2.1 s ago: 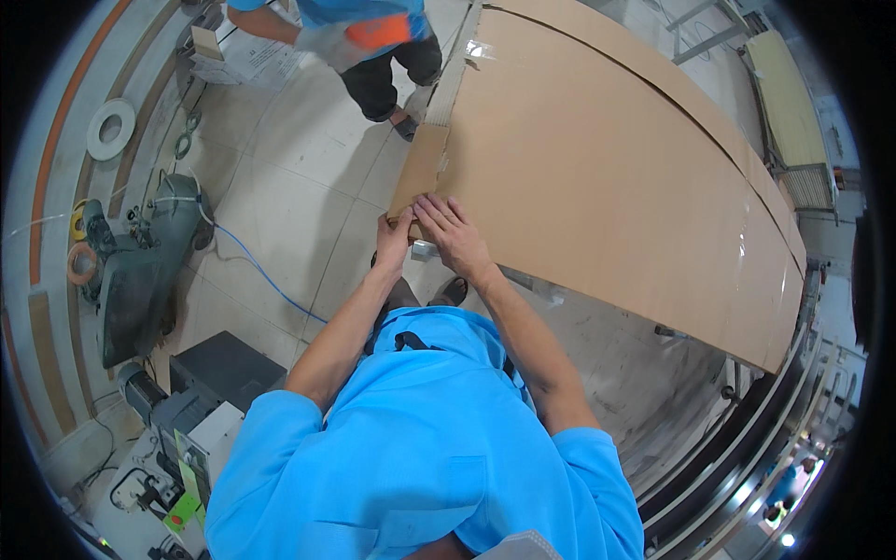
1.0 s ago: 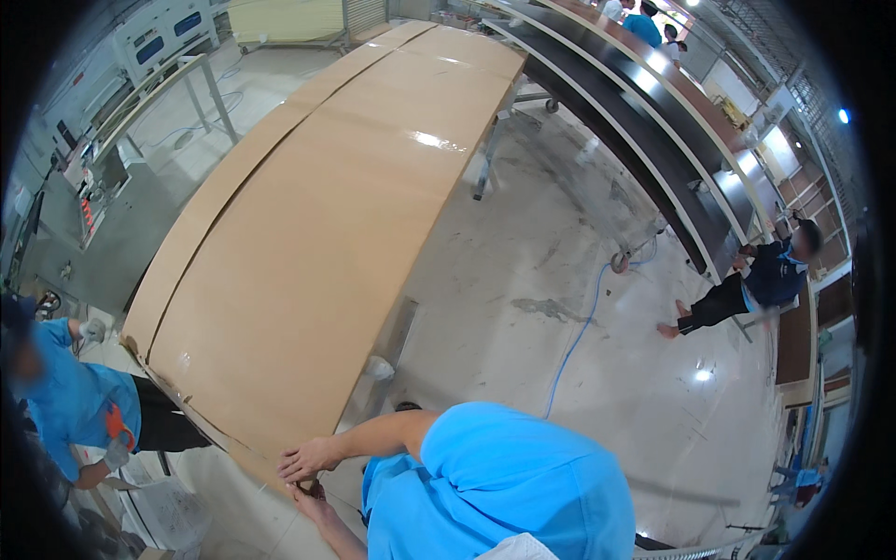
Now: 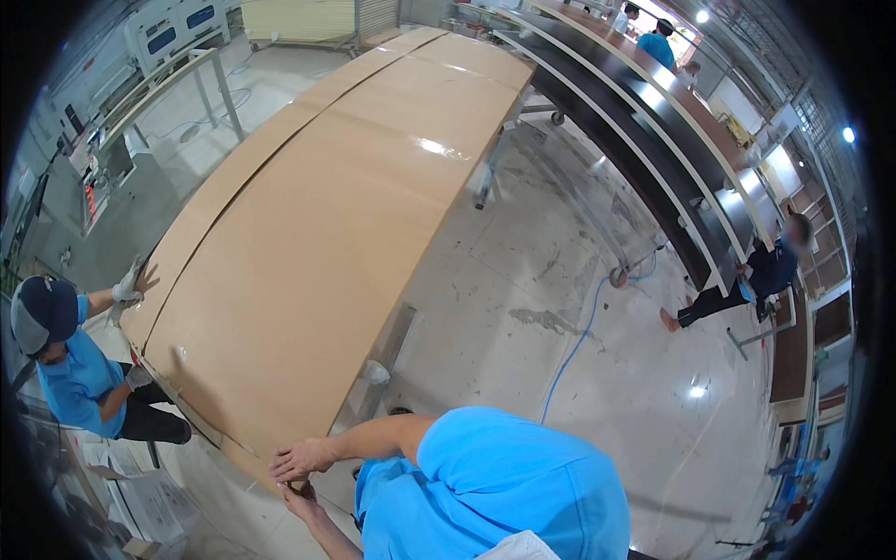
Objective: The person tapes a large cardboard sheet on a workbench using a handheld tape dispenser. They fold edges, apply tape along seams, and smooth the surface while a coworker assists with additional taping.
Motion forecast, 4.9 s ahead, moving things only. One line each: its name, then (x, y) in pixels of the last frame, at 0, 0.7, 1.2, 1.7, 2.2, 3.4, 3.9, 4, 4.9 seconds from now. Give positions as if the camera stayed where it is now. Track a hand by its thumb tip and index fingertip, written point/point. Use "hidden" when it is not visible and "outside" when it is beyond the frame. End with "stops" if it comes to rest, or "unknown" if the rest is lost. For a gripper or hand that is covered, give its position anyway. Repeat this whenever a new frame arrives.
left hand: (276, 482)/(282, 474) (293, 479)/(301, 477) (291, 476)/(300, 477) (291, 478)/(299, 474) (291, 491)/(300, 470) (317, 503)/(313, 501) (304, 497)/(306, 491) (304, 494)/(299, 497) (320, 474)/(293, 471)
right hand: (310, 470)/(278, 481) (319, 461)/(287, 475) (319, 458)/(290, 472) (317, 457)/(287, 469) (323, 449)/(288, 464) (321, 449)/(288, 464) (319, 450)/(287, 463) (319, 449)/(288, 462) (312, 451)/(288, 452)

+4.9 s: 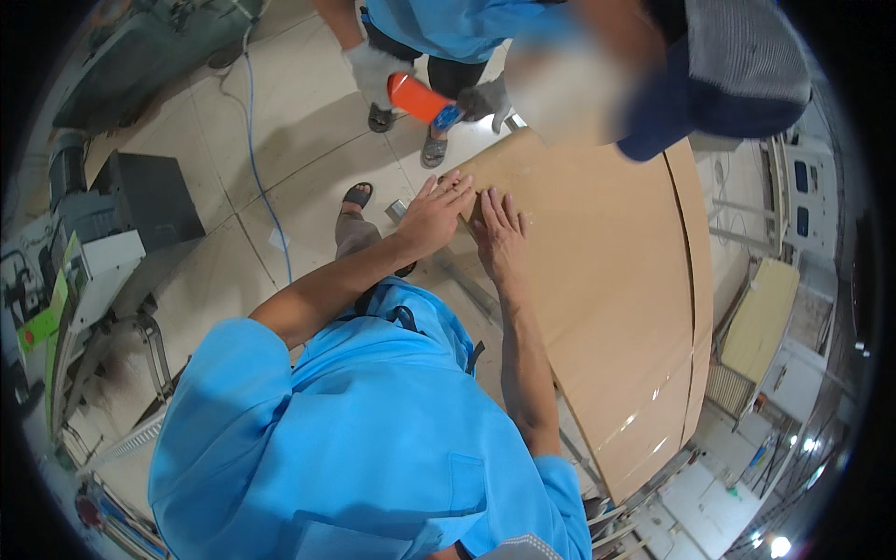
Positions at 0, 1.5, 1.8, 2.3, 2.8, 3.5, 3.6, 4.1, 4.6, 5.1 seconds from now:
left hand: (448, 217)/(468, 189) (453, 189)/(452, 171) (454, 182)/(453, 177) (431, 163)/(453, 173) (393, 233)/(396, 225) (415, 189)/(414, 177) (442, 184)/(444, 179) (428, 187)/(417, 173) (442, 178)/(447, 170) (432, 188)/(446, 184)
right hand: (476, 223)/(486, 195) (471, 229)/(477, 190) (476, 230)/(481, 193) (488, 232)/(491, 198) (478, 234)/(485, 200) (472, 218)/(468, 190) (471, 218)/(469, 190) (467, 224)/(463, 196) (469, 225)/(467, 196) (492, 248)/(489, 221)

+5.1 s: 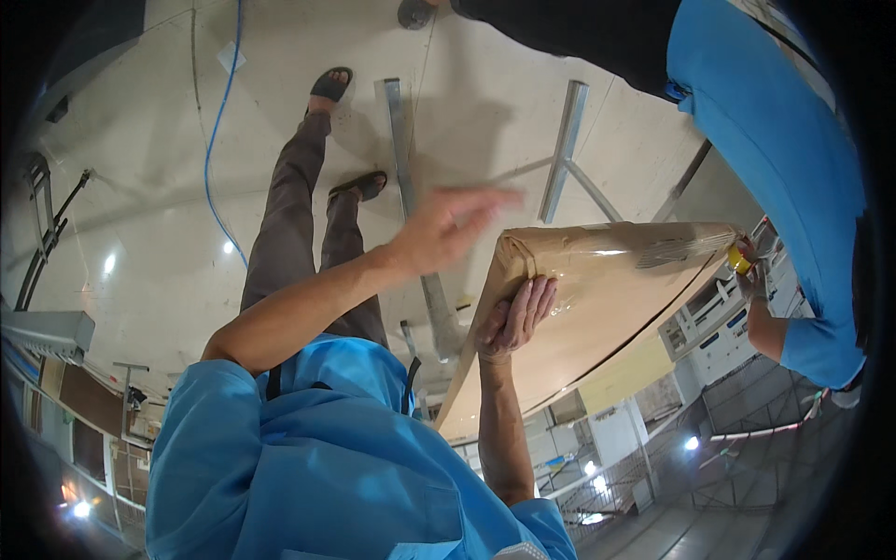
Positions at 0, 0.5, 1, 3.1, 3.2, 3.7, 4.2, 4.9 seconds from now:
left hand: (507, 219)/(523, 214) (509, 257)/(514, 240) (515, 210)/(510, 190) (369, 182)/(369, 179) (349, 175)/(349, 172) (354, 169)/(356, 169) (414, 186)/(418, 176) (463, 255)/(487, 234)
right hand: (505, 304)/(526, 277) (499, 304)/(513, 279) (502, 267)/(526, 247) (542, 313)/(540, 275) (562, 272)/(558, 241) (515, 345)/(498, 320) (516, 335)/(507, 315) (502, 328)/(504, 320)

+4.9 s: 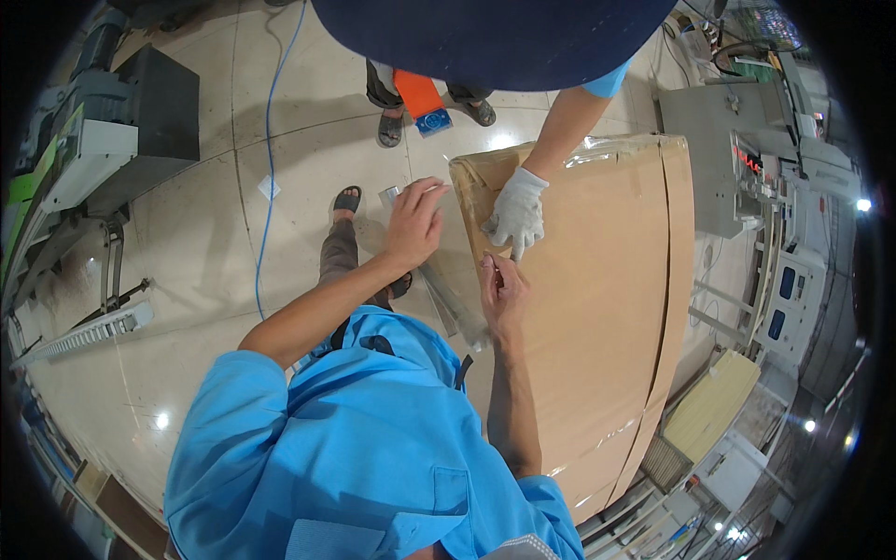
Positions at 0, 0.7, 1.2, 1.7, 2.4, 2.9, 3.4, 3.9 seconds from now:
left hand: (435, 213)/(439, 185) (466, 177)/(461, 163) (481, 226)/(472, 196) (501, 202)/(517, 171) (494, 242)/(517, 216) (535, 394)/(557, 379) (492, 501)/(497, 503) (498, 490)/(506, 484)
right hand: (490, 264)/(491, 261) (520, 287)/(513, 289) (506, 282)/(503, 285) (505, 295)/(499, 293) (316, 364)/(308, 360) (336, 403)/(336, 396) (368, 468)/(366, 462) (382, 478)/(383, 470)

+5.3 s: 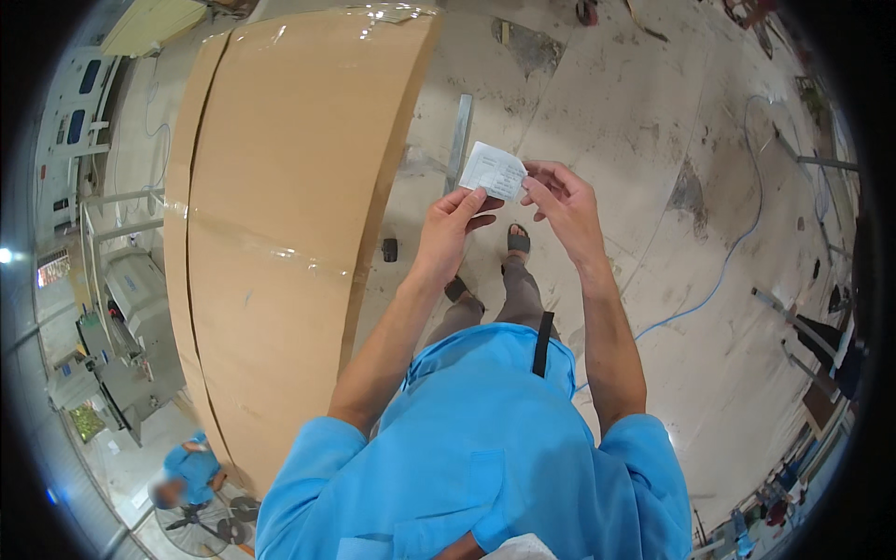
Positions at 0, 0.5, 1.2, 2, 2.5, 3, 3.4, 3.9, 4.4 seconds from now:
small white paper slip: (494, 171) (456, 181) hidden hidden hidden hidden hidden (556, 130) hidden
left hand: (479, 190)/(494, 191) (416, 200)/(432, 200) (363, 204)/(337, 188) (324, 111)/(296, 128) (310, 100)/(283, 121) (397, 49)/(358, 67) (402, 36)/(368, 52) (405, 24)/(378, 43) (412, 30)/(383, 47)
right hand: (530, 181)/(523, 173) (491, 198)/(487, 205) (607, 349)/(601, 353) (601, 124)/(598, 129) (585, 70)/(588, 79) outside (499, 2)/(501, 4) outside (438, 17)/(444, 20)

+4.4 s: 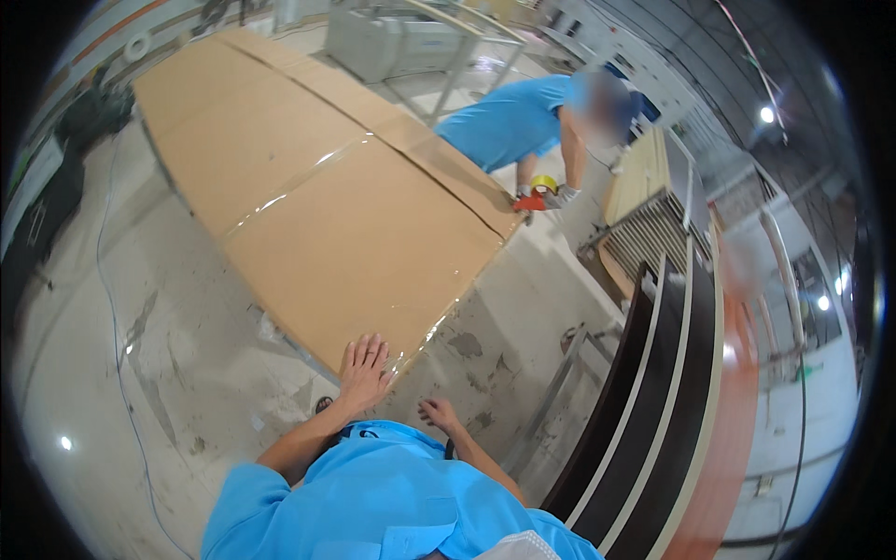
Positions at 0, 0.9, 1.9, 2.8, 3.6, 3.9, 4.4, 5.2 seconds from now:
left hand: (390, 375)/(384, 344) (630, 434)/(798, 351) unknown
right hand: (422, 404)/(420, 407) (453, 447)/(447, 449) (418, 425)/(416, 428) (402, 445)/(400, 446) (414, 403)/(410, 405) (403, 424)/(400, 428) (418, 440)/(415, 443) (348, 348)/(347, 349)

